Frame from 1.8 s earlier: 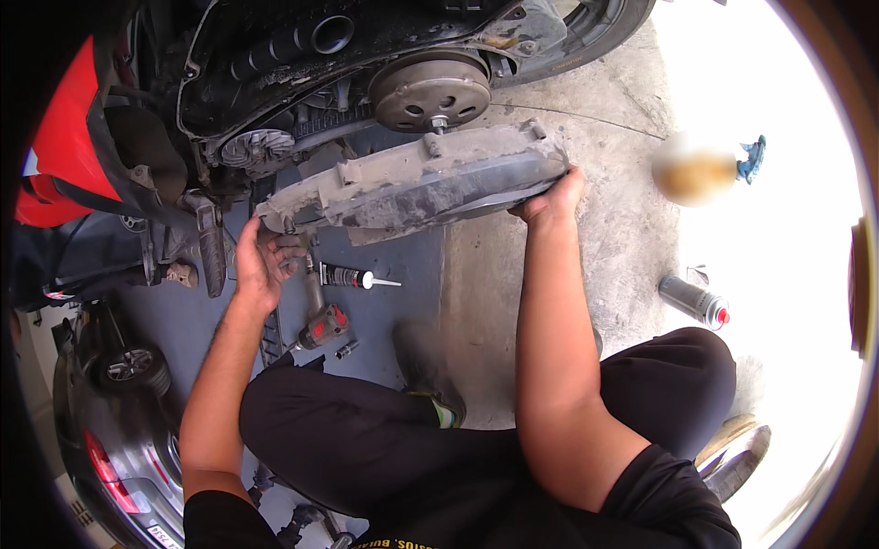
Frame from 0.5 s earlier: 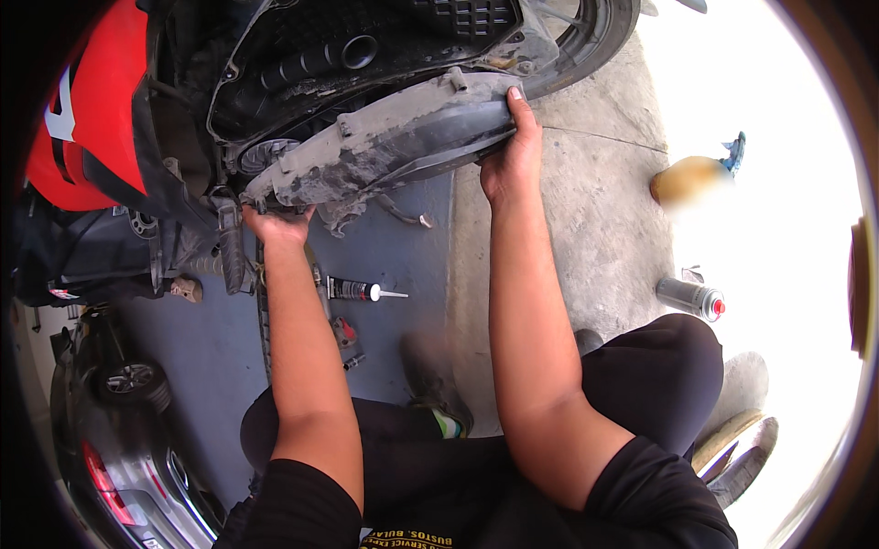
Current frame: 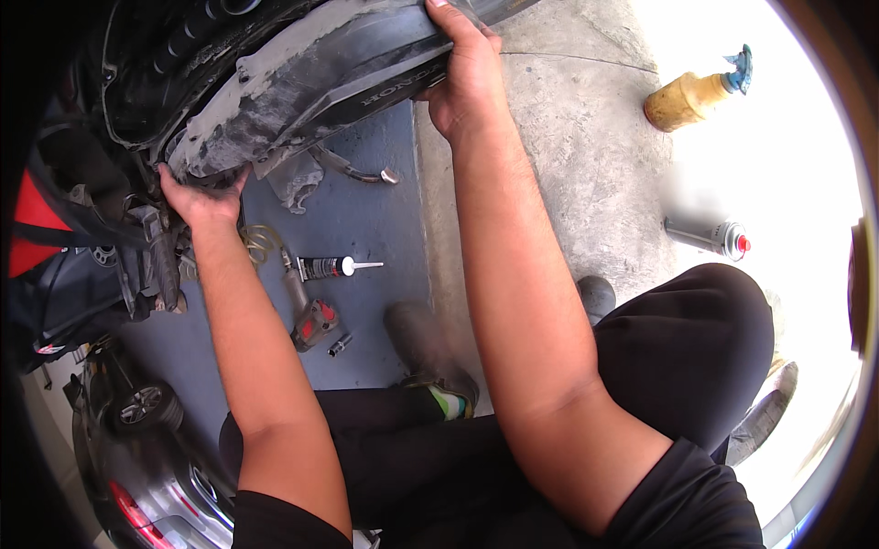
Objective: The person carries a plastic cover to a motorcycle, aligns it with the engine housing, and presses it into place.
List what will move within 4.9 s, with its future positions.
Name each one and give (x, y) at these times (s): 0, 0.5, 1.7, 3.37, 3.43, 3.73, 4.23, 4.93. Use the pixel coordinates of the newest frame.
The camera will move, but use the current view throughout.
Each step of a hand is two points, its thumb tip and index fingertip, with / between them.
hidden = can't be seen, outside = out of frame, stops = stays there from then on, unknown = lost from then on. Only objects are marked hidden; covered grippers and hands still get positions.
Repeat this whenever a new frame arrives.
left hand: (159, 167)/(193, 146) (155, 152)/(185, 139) stops
right hand: outside/(451, 11) outside/(468, 9) (419, 5)/(460, 17) (403, 15)/(460, 34) (403, 14)/(460, 34) (407, 19)/(468, 35) (472, 16)/(474, 34) (462, 13)/(474, 38)

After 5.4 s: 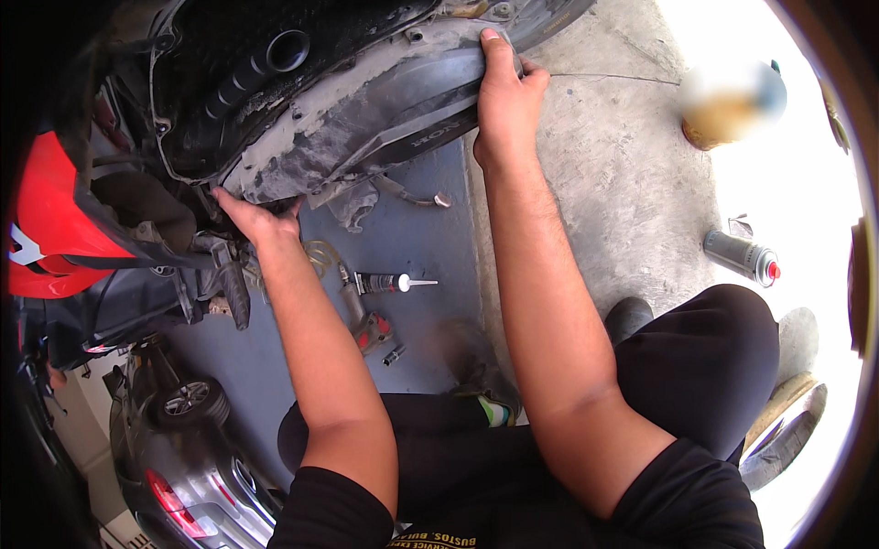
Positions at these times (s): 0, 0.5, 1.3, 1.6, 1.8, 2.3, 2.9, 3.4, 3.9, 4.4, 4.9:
right hand: (482, 37)/(520, 64) (443, 17)/(517, 35) outside/(512, 23) outside outside/(517, 19) (449, 0)/(547, 45) outside/(541, 36) (443, 2)/(527, 37) (457, 6)/(531, 37) stops

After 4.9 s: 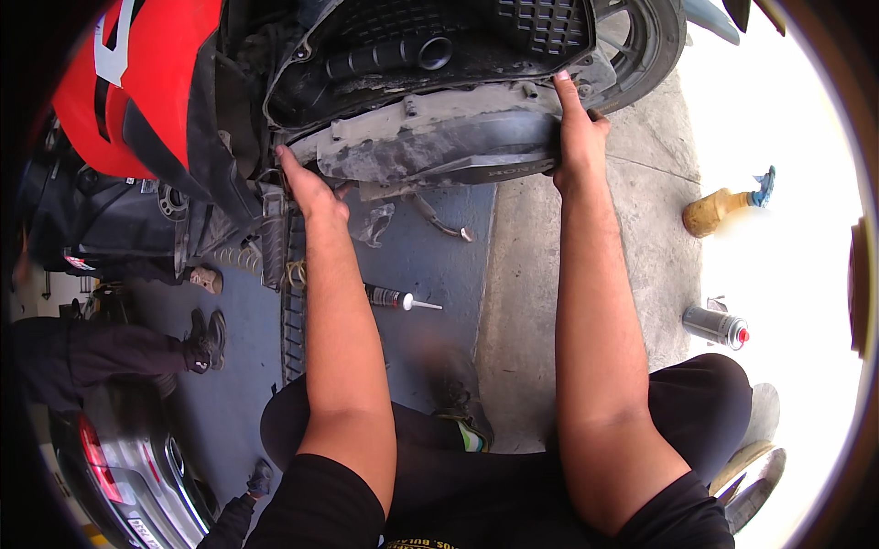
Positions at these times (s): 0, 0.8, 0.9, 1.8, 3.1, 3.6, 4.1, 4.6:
dusty gray plastic transmission cover: (429, 135) (439, 142) (434, 142) (435, 147) (429, 149) (445, 145) (435, 146) (434, 139)
left hand: (276, 148)/(296, 148) (284, 141)/(303, 152) (286, 143)/(307, 155) (296, 167)/(303, 159) (287, 176)/(294, 161) (305, 175)/(310, 166) (275, 155)/(290, 165) (264, 154)/(268, 157)
right hand: (554, 76)/(589, 115) (563, 113)/(582, 139) (546, 112)/(578, 127) (552, 108)/(574, 126) (552, 117)/(588, 143) (561, 114)/(599, 145) (553, 110)/(583, 129) (544, 107)/(571, 129)

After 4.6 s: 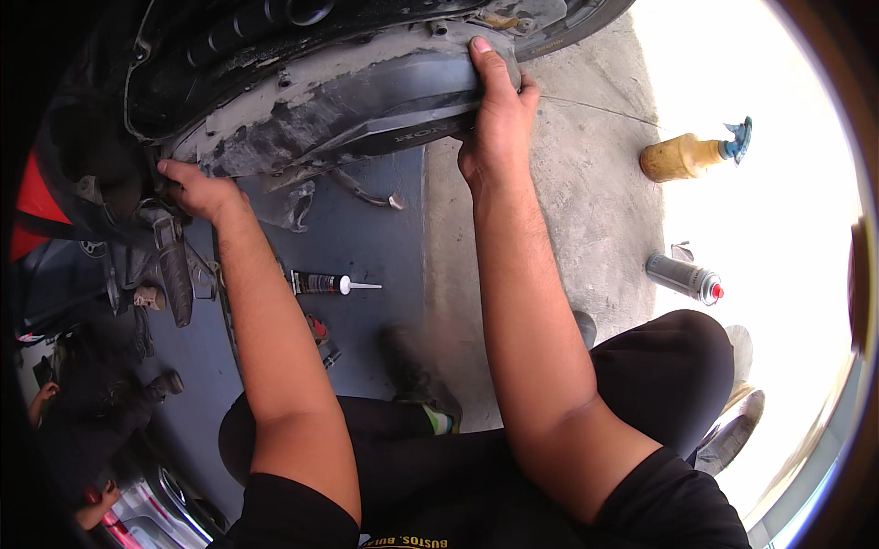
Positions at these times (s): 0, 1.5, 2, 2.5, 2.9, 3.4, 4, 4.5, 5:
dusty gray plastic transmission cover: (343, 103) (345, 99) (348, 119) (390, 166) (395, 199) (423, 206) (376, 233) (432, 217) (443, 194)
left hand: (160, 163)/(171, 162) (163, 167)/(185, 169) (168, 179)/(190, 168) (214, 197)/(227, 189) (253, 198)/(253, 221) (311, 188)/(291, 218) (248, 232)/(264, 235) (275, 187)/(281, 197) (274, 160)/(283, 160)
right hand: (477, 47)/(512, 72) (462, 51)/(486, 70) (490, 66)/(486, 84) (536, 136)/(518, 134) (526, 164)/(514, 170) (544, 166)/(527, 177) (506, 169)/(471, 196) (572, 161)/(542, 165) (585, 168)/(553, 165)

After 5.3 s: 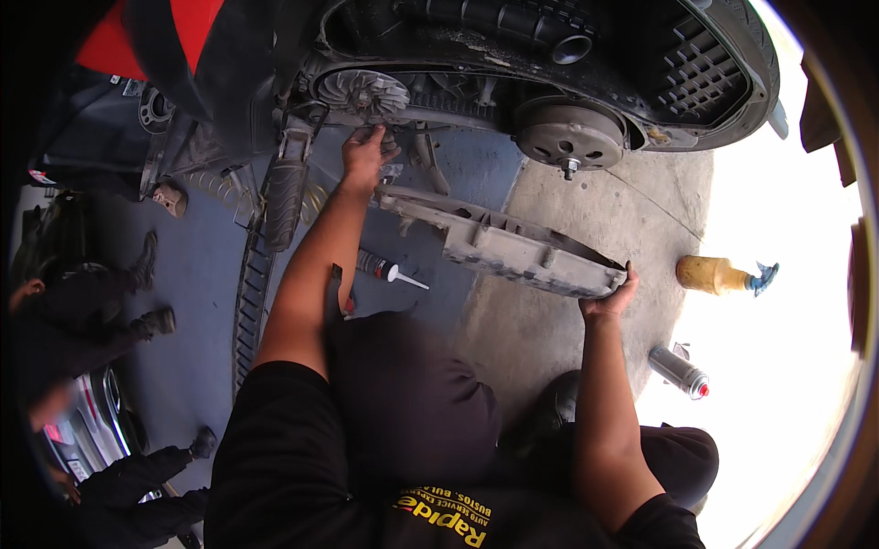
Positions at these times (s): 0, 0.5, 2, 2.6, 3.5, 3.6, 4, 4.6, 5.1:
dusty gray plastic transmission cover: (505, 244) (490, 246) (483, 245) (490, 247) (478, 247) (471, 248) (485, 199) (487, 140) (501, 140)
left hand: (381, 128)/(383, 129) (357, 128)/(364, 131) (379, 128)/(381, 126) (390, 125)/(392, 128) (343, 149)/(374, 155) (321, 187)/(356, 183) (305, 160)/(341, 164) (287, 123)/(317, 103) (307, 107)/(334, 95)
right hand: (628, 264)/(605, 253) (621, 257)/(600, 250) (614, 255)/(592, 245) (617, 262)/(596, 253) (610, 253)/(581, 241) (611, 232)/(579, 224) (639, 198)/(591, 194) (634, 152)/(610, 162) (628, 171)/(626, 171)

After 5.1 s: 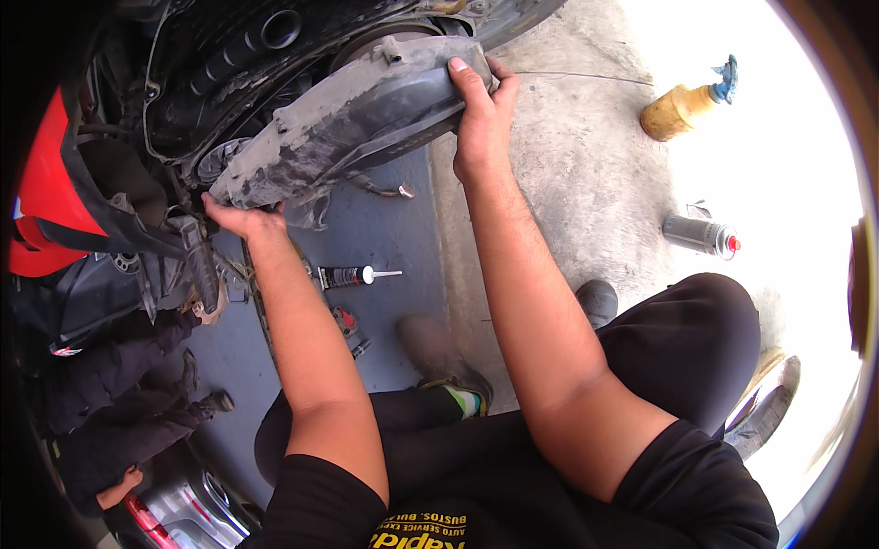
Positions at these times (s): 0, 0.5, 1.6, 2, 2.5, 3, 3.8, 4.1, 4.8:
dusty gray plastic transmission cover: (346, 121) (340, 118) (332, 107) (336, 99) (336, 99) (335, 105) (335, 105) (328, 109) (329, 112)
left hand: (205, 198)/(228, 172) (201, 187)/(224, 165) (187, 183)/(206, 170) (189, 178)/(209, 165) (184, 178)/(201, 170) (188, 179)/(209, 166) (194, 170)/(205, 180) (195, 168)/(204, 191) (197, 169)/(209, 188)
right hand: (454, 61)/(483, 62) (434, 59)/(479, 59) (397, 61)/(463, 47) (407, 55)/(478, 42) (405, 58)/(466, 45) (399, 80)/(470, 37) (406, 95)/(479, 27) (409, 94)/(481, 31) (412, 90)/(485, 27)

